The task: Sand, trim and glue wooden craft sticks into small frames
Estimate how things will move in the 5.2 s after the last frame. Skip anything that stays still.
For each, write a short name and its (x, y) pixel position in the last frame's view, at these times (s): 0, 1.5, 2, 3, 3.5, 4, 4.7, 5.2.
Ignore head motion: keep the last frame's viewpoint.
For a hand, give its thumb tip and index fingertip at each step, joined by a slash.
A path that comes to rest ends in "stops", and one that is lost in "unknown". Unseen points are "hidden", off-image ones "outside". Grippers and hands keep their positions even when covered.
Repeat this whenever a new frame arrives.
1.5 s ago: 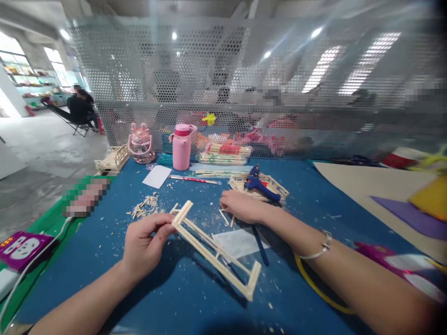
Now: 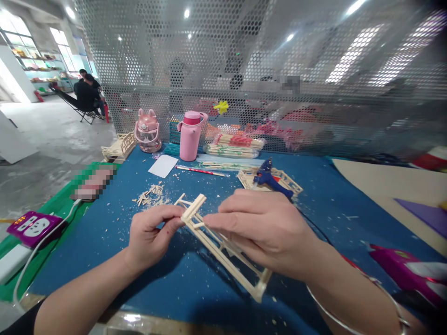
short wooden stick: (198, 225) (201, 218) (201, 217) (196, 219) (201, 217) (205, 214) (197, 218) (196, 217)
right hand: (216, 223)/(204, 225) (209, 212)/(202, 220) (208, 212)/(201, 218) (216, 228)/(195, 227) (177, 203)/(173, 211) (217, 207)/(207, 208) (212, 213)/(201, 217) (210, 209)/(198, 213)

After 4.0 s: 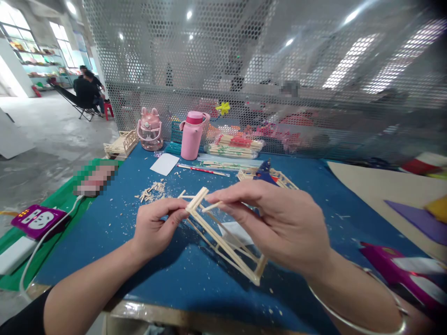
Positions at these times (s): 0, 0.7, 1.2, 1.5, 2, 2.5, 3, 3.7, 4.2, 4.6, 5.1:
rectangular wooden stick frame: (223, 239) (222, 239) (222, 239) (223, 239) (224, 237) (222, 239) (223, 208) (224, 220) (228, 220) (224, 220) (223, 219)
short wooden stick: (213, 207) (204, 211) (203, 209) (203, 206) (223, 188) (234, 194) (261, 190) (267, 215) (265, 233) (257, 238) (252, 237)
left hand: (186, 210)/(192, 208) (186, 210)/(190, 208) (185, 210)/(190, 209) (185, 210)/(190, 208) (185, 209)/(190, 208) (188, 198)/(194, 197) (217, 203)/(230, 202) (209, 215)/(224, 196) (211, 224)/(223, 195) (216, 225)/(221, 193) (216, 224)/(221, 193)
right hand: (224, 200)/(215, 200) (219, 206)/(208, 209) (216, 202)/(206, 206) (213, 198)/(204, 202) (234, 181)/(229, 179) (244, 189)/(247, 194) (274, 194)/(261, 190) (280, 215)/(261, 221) (281, 236)/(262, 237) (272, 240)/(252, 239) (267, 237)/(249, 240)

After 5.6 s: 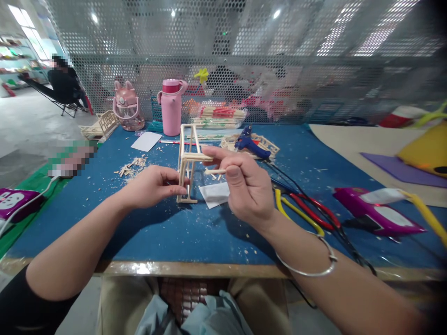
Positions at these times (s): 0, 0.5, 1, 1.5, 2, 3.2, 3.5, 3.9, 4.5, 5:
rectangular wooden stick frame: (190, 163) (183, 160) (169, 152) (178, 162) (185, 181) (184, 180) (184, 180) (184, 182) (175, 144) (188, 170)
short wooden stick: (216, 171) (224, 163) (198, 174) (206, 177) (197, 183) (194, 184) (195, 185) (250, 136) (253, 135) (254, 136)
left hand: (187, 191)/(189, 190) (184, 179)/(184, 183) (176, 153)/(178, 159) (177, 155)/(177, 158) (184, 162)/(184, 166) (185, 161)/(184, 167) (185, 162)/(184, 167) (180, 157)/(182, 167) (188, 142)/(183, 152) (187, 170)/(180, 161)
right hand: (229, 166)/(215, 175) (238, 159)/(225, 169) (208, 176)/(207, 184) (216, 167)/(217, 178) (201, 169)/(211, 183) (200, 169)/(207, 181) (200, 172)/(209, 184) (249, 131)/(246, 145) (263, 124)/(256, 143) (265, 124)/(256, 142)

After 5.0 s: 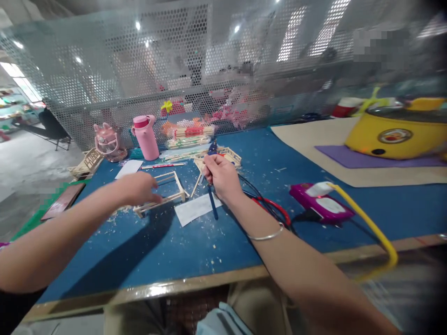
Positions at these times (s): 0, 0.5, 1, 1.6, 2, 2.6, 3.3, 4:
rectangular wooden stick frame: (162, 193) (158, 191) (158, 191) (158, 191) (158, 191) (158, 191) (159, 190) (139, 188)
short wooden stick: (200, 161) (200, 156) (194, 169) hidden hidden hidden hidden hidden
left hand: (156, 196)/(152, 188) (99, 188)/(106, 185) (112, 187)/(118, 184) (160, 221)/(158, 244) (158, 217)/(153, 241) (134, 203)/(144, 209) (140, 211)/(140, 217) (145, 191)/(145, 185)
right hand: (204, 153)/(205, 164) (207, 151)/(211, 159) (200, 170)/(200, 171) (155, 216)/(166, 216) (146, 213)/(165, 226) (161, 186)/(165, 197) (181, 195)/(185, 199) (162, 189)/(169, 198)

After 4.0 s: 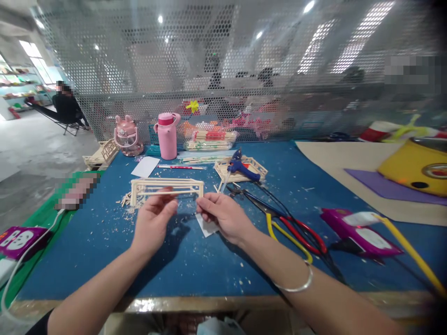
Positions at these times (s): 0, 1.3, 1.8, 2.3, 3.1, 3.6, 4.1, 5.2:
rectangular wooden stick frame: (168, 192) (168, 191) (165, 193) (170, 178) (167, 186) (173, 190) (177, 196) (165, 200)
left hand: (178, 198)/(174, 190) (168, 187)/(174, 188) (177, 193)/(179, 191) (179, 194)/(178, 190) (178, 191)/(183, 192) (184, 200)/(185, 206) (158, 195)/(152, 190) (139, 200)/(143, 194)
right hand: (196, 198)/(199, 208) (192, 199)/(198, 209) (193, 202)/(198, 213) (194, 206)/(197, 210) (193, 202)/(193, 206) (208, 197)/(205, 187) (266, 159)/(265, 161) (205, 167)/(202, 168)

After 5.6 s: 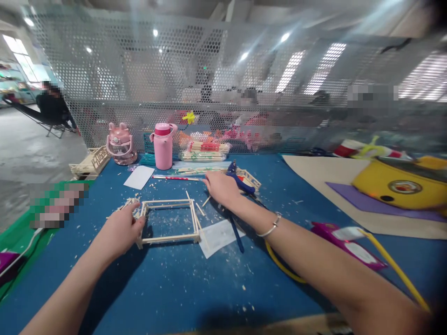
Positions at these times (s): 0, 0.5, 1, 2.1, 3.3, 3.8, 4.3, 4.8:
pair of bamboo chopsticks: (178, 178) (178, 178) (178, 178) (183, 169) (222, 206) (214, 223) stops
clear chopstick wrapper with red print: (176, 178) (176, 178) (176, 178) (180, 168) (198, 242) (153, 236) (149, 235) (142, 227)
chopsticks in green-printed wrapper: hidden hidden hidden hidden (198, 173) (198, 173) (190, 173) (178, 168)
left hand: (142, 216)/(142, 205) (145, 213)/(143, 201) (148, 215)/(148, 207) (142, 193)/(138, 187) (202, 255)/(198, 288) (158, 214)/(159, 235) (155, 213)/(160, 232) (154, 208)/(160, 214)
right hand: (205, 180)/(205, 181) (220, 182)/(221, 179) (221, 212)/(220, 214) (191, 176)/(190, 178) (238, 162)/(231, 190) (198, 184)/(202, 192) (194, 180)/(194, 177) (180, 173)/(175, 172)

